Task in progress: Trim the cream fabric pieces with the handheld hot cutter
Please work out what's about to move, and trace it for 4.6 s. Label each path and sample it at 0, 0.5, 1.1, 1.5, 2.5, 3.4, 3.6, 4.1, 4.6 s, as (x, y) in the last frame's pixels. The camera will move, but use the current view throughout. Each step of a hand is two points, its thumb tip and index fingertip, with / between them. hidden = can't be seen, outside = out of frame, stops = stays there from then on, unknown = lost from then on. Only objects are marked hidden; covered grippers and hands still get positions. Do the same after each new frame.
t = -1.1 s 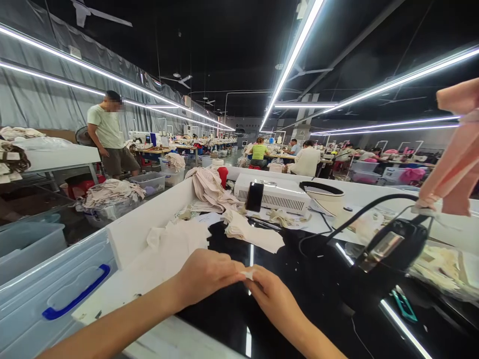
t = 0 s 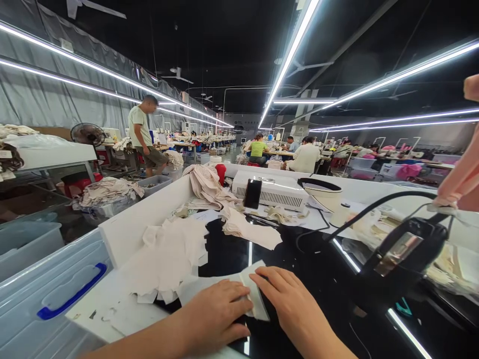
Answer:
cream fabric piece: (232, 284) (235, 285) (233, 294) stops
black handheld hot cutter: (400, 261) (400, 261) (365, 262) (365, 283) (355, 279) (357, 282) (354, 282) (352, 279) (352, 280)
left hand: (251, 339)/(255, 312) (253, 342)/(258, 318) (264, 343)/(260, 341) (272, 338)/(263, 352) (268, 336)/(260, 351) (269, 333)/(264, 349) (269, 334)/(265, 348) (270, 336)/(267, 345) (274, 336)/(269, 344)

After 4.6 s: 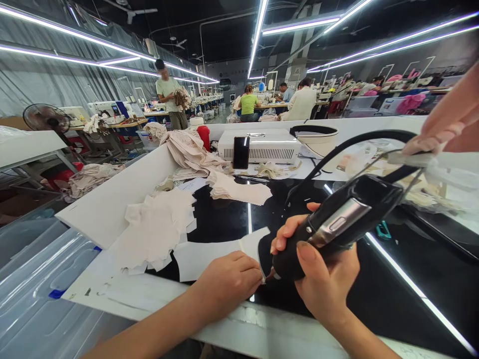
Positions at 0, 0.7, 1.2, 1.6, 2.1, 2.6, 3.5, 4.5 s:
black handheld hot cutter: (335, 224) (339, 225) (338, 226) (335, 225) (335, 225) (334, 223) (336, 219) (325, 220)
left hand: (263, 277)/(259, 283) (263, 289)/(263, 279) (266, 297)/(259, 276) (266, 299)/(259, 273) (265, 297)/(259, 272) (265, 295)/(259, 272) stops
right hand: (294, 237)/(310, 209) (295, 237)/(311, 210) (295, 237)/(310, 210) (296, 237)/(310, 210) (293, 235)/(310, 209) (293, 235)/(310, 209) (293, 228)/(309, 206) (283, 229)/(300, 209)

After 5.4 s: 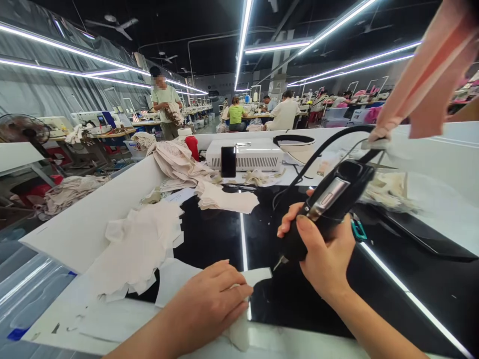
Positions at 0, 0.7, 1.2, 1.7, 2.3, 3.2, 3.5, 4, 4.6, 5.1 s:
cream fabric piece: (210, 282) (196, 282) (196, 283) (195, 283) (194, 282) (196, 282) (200, 281) stops
black handheld hot cutter: (326, 207) (310, 212) (310, 213) (311, 211) (313, 211) (317, 215) (324, 219) (324, 218) (305, 217) (315, 218)
left hand: (249, 300)/(254, 298) (263, 286)/(266, 277) (261, 286)/(266, 279) (262, 286)/(265, 278) (262, 288)/(266, 279) (262, 289)/(266, 280) (253, 291)/(259, 287) (251, 293)/(258, 293) stops
right hand: (292, 212)/(306, 210) (278, 217)/(294, 215) (278, 220)/(295, 217) (279, 216)/(294, 215) (280, 216)/(294, 214) (283, 223)/(296, 219) (287, 227)/(301, 220) (289, 224)/(303, 211) (270, 224)/(284, 223) (279, 224)/(295, 210)

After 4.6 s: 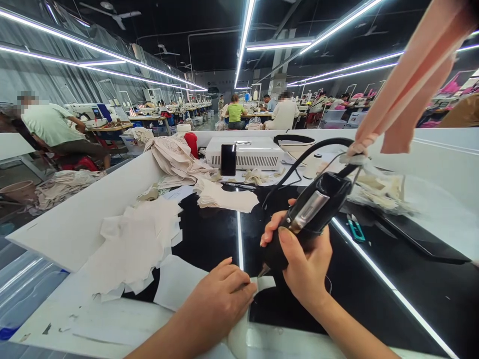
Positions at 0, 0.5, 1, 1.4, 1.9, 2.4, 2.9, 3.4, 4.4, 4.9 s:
cream fabric piece: (201, 279) (202, 279) (201, 278) (201, 279) (203, 279) (205, 281) (206, 285) (210, 289) stops
black handheld hot cutter: (308, 217) (319, 219) (322, 227) (325, 228) (328, 231) (340, 243) (349, 254) (347, 255) (294, 224) (301, 234)
left hand: (251, 293)/(258, 293) (250, 291)/(256, 293) (247, 292)/(254, 296) (247, 293)/(255, 296) (242, 292)/(255, 289) (232, 290)/(248, 293) (235, 293)/(249, 291) (269, 348)/(263, 298) (269, 350)/(263, 301) (257, 340)/(253, 305)
right hand: (272, 225)/(287, 223) (282, 224)/(298, 211) (283, 231)/(299, 212) (286, 233)/(300, 216) (291, 238)/(303, 228) (290, 249)/(310, 246) (289, 258)/(312, 255) (293, 262)/(315, 239) (258, 234)/(275, 230) (258, 244)/(278, 238)

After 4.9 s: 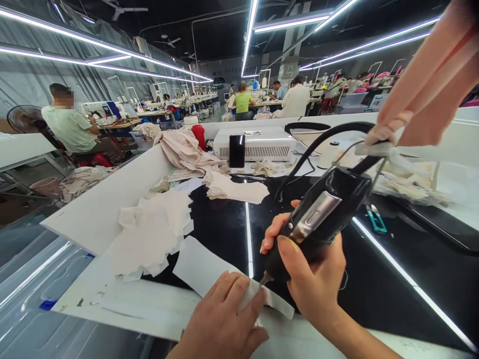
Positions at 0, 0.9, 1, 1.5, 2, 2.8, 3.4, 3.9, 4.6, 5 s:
cream fabric piece: (222, 276) (223, 276) (223, 277) (233, 285) (229, 269) (232, 264) (227, 267) stops
black handheld hot cutter: (317, 221) (304, 214) (300, 215) (298, 207) (353, 217) (342, 221) (343, 220) (344, 220) (344, 221) (336, 210)
left hand: (269, 323)/(264, 291) (267, 329)/(263, 296) (266, 330)/(264, 296) (226, 298)/(248, 290) (244, 277)/(240, 261) (239, 266)/(237, 266) (264, 290)/(270, 287) (263, 294)/(265, 285) (260, 294)/(265, 285) (257, 292)/(266, 285)
right hand: (270, 232)/(292, 226) (263, 226)/(278, 222) (259, 227)/(275, 223) (261, 219)/(276, 214) (305, 228)/(315, 204) (298, 234)/(311, 208) (301, 236)/(310, 208) (301, 235)/(311, 209) (301, 233)/(310, 210) (300, 224)/(308, 200)

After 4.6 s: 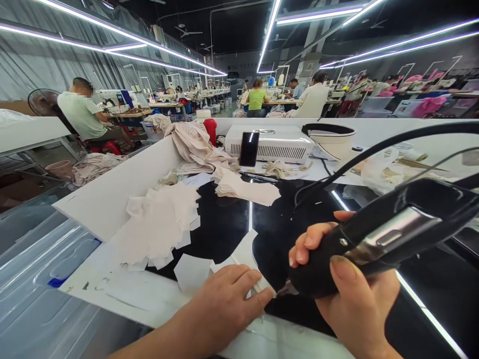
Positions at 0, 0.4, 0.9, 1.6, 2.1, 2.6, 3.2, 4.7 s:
cream fabric piece: (228, 267) (229, 267) (230, 268) (231, 277) (232, 278) (232, 280) (233, 281) (250, 300)
black handheld hot cutter: (382, 237) (374, 224) (354, 222) (355, 227) (359, 229) (346, 218) (328, 212) (343, 223)
left hand: (265, 299)/(270, 290) (261, 297)/(272, 291) (260, 295)/(272, 292) (276, 319)/(272, 298) (259, 302)/(261, 290) (260, 302)/(264, 289) (261, 303)/(263, 290) (249, 298)/(253, 283)
right hand: (327, 245)/(335, 220) (327, 235)/(334, 209) (309, 226)/(320, 208) (307, 235)/(319, 211) (310, 240)/(321, 214) (301, 226)/(316, 203) (286, 216)/(302, 202) (294, 228)/(312, 207)

